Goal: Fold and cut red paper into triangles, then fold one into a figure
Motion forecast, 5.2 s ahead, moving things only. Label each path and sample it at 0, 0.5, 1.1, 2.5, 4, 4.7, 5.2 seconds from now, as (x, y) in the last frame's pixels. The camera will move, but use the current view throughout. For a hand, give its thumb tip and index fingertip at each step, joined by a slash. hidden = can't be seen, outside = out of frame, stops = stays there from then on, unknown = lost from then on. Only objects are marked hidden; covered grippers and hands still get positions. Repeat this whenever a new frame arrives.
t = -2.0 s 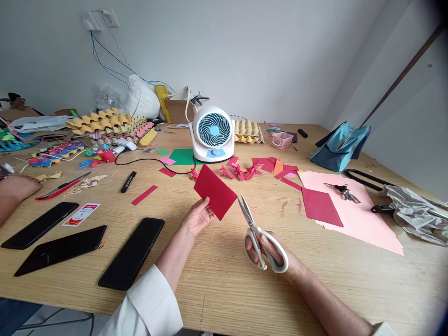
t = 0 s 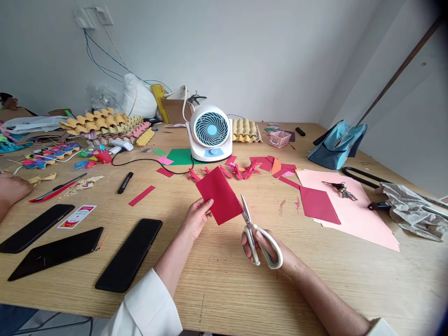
white-handled scissors: (253, 232) (263, 217) (270, 213) (247, 236) (250, 234) stops
red paper sheet: (220, 195) (223, 201) (242, 213) (210, 194) (212, 194) (220, 199) (220, 199)
left hand: (215, 200)/(213, 198) (215, 203)/(213, 199) (226, 206)/(221, 190) (211, 199)/(209, 197) (216, 200)/(216, 195) (224, 205)/(224, 199) (223, 205)/(223, 198)
right hand: (254, 232)/(242, 245) (259, 219)/(252, 224) (255, 221)/(261, 219) (252, 237)/(243, 254) (250, 234)/(246, 251) (252, 231)/(244, 246) (250, 231)/(245, 247)

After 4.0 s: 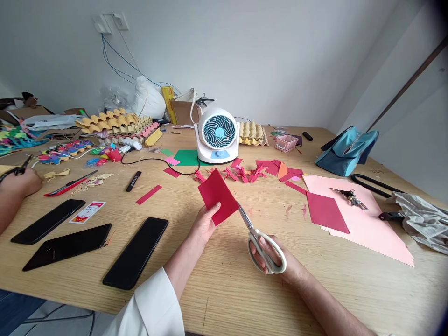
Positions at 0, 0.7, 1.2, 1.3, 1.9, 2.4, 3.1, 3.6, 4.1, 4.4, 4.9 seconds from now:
white-handled scissors: (256, 238) (257, 236) (256, 236) (256, 236) (257, 233) (258, 231) stops
red paper sheet: (218, 196) (226, 202) (226, 201) (227, 202) (230, 204) (232, 206) (234, 208) (236, 209) (236, 210) (236, 210) (223, 200)
left hand: (222, 202)/(222, 197) (230, 207)/(230, 201) (229, 207)/(229, 200) (230, 208)/(230, 201) (233, 210)/(234, 205) (236, 212)/(236, 206) (238, 212)/(237, 207) (240, 215)/(240, 209) (242, 216)/(242, 210) (242, 217)/(242, 210) (228, 206)/(225, 200)
right hand: (257, 238)/(252, 255) (258, 235)/(250, 250) (257, 235)/(251, 251) (257, 235)/(251, 251) (256, 233)/(250, 248) (258, 231)/(251, 247) (259, 229)/(252, 245) (261, 227)/(251, 241) (261, 226)/(252, 240) (262, 225)/(253, 240) (263, 230)/(253, 243)

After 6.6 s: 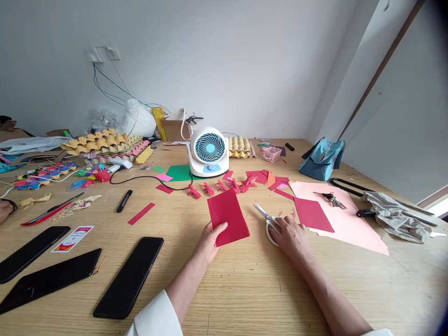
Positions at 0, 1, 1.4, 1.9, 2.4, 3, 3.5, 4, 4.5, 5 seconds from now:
white-handled scissors: (268, 220) (267, 219) (270, 221) (265, 224) (272, 220) (270, 220) (267, 223) (268, 221) (282, 215) (292, 210)
red paper sheet: (228, 217) (233, 220) (240, 227) (240, 230) (239, 228) (238, 229) (237, 230) (241, 229) (239, 228) (236, 223)
red paper sheet: hidden hidden hidden hidden hidden hidden hidden hidden (261, 213) (265, 224)
left hand: (228, 223)/(228, 216) (230, 223)/(232, 218) (239, 231)/(240, 226) (237, 228)/(236, 224) (236, 227)/(234, 228) (235, 226)/(235, 225) (235, 226)/(235, 224) (239, 229)/(238, 227) (235, 227)/(235, 226) (231, 223)/(230, 220)
right hand: (271, 227)/(275, 225) (262, 224)/(264, 229) (256, 231)/(261, 228) (254, 235)/(260, 232) (258, 229)/(263, 227) (257, 228)/(263, 227) (256, 234)/(260, 230) (260, 231)/(262, 227) (271, 221)/(275, 220) (278, 216)/(285, 217)

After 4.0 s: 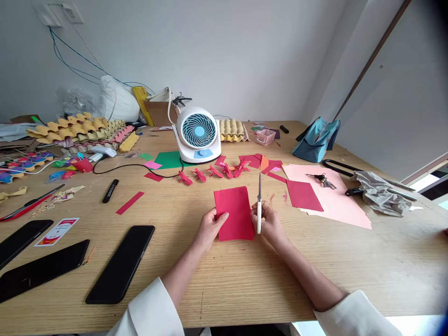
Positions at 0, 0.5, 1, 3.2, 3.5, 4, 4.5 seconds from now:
white-handled scissors: (259, 204) (273, 198) (283, 192) (279, 196) (279, 195) (272, 197) (257, 207)
red paper sheet: (234, 213) (231, 213) (227, 208) (201, 212) stops
red paper sheet: hidden (253, 197) (257, 208) (258, 204) (253, 202) (246, 203) (224, 200)
left hand: (230, 213)/(230, 211) (227, 212)/(227, 211) (222, 208)/(222, 206) unknown
right hand: (251, 214)/(254, 211) (262, 204)/(267, 203) (269, 199)/(276, 200) (267, 203)/(276, 206) (267, 203)/(276, 205) (260, 207)/(266, 205) (256, 216)/(264, 216)

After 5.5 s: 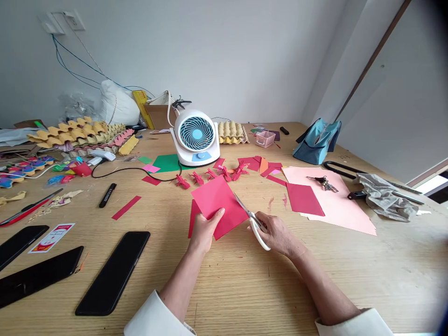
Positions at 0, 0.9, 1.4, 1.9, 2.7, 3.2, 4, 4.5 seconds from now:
white-handled scissors: (251, 217) (252, 217) (252, 215) (252, 217) (263, 206) (278, 204) (284, 208) (284, 208)
red paper sheet: (221, 206) (220, 207) (219, 206) (218, 207) (220, 206) (221, 207) (236, 216) (248, 209)
left hand: (224, 209)/(219, 204) (224, 209)/(221, 205) (223, 208)/(220, 204) (222, 209)/(220, 206) (223, 207)/(219, 204) (214, 203)/(215, 204) (230, 213)/(230, 219) (208, 208)/(207, 202)
right hand: (251, 227)/(261, 229) (252, 224)/(263, 230) (251, 223)/(263, 229) (250, 226)/(263, 230) (264, 214)/(270, 218) (281, 210)/(286, 209) (258, 229)/(243, 223) (263, 223)/(251, 214)

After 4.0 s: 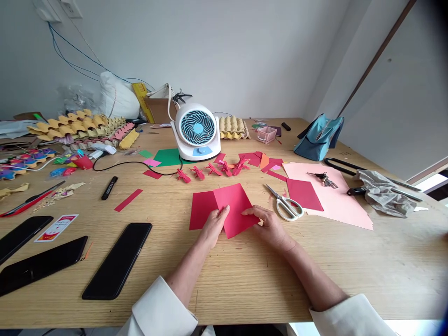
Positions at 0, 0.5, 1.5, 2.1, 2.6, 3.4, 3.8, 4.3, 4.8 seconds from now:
red paper sheet: (202, 209) (202, 209) (217, 210) (215, 206) (219, 205) (219, 204) (220, 203) (240, 203) (249, 216)
red paper sheet: (236, 209) (248, 203) (240, 208) (239, 203) (242, 202) (255, 197) (253, 195) (251, 189) (251, 189)
left hand: (230, 206)/(231, 212) (209, 202)/(208, 196) (225, 213)/(214, 198) (235, 220)/(221, 196) (224, 215)/(227, 199) (225, 212)/(227, 199) (223, 212)/(227, 198) (230, 218)/(244, 199) (259, 254)/(257, 208)
right hand: (257, 222)/(243, 216) (263, 217)/(251, 207) (256, 221)/(241, 213) (250, 215)/(243, 205) (252, 213)/(246, 203) (267, 210)/(259, 197) (270, 206)/(265, 194) (261, 200)/(250, 198) (256, 203)/(248, 203)

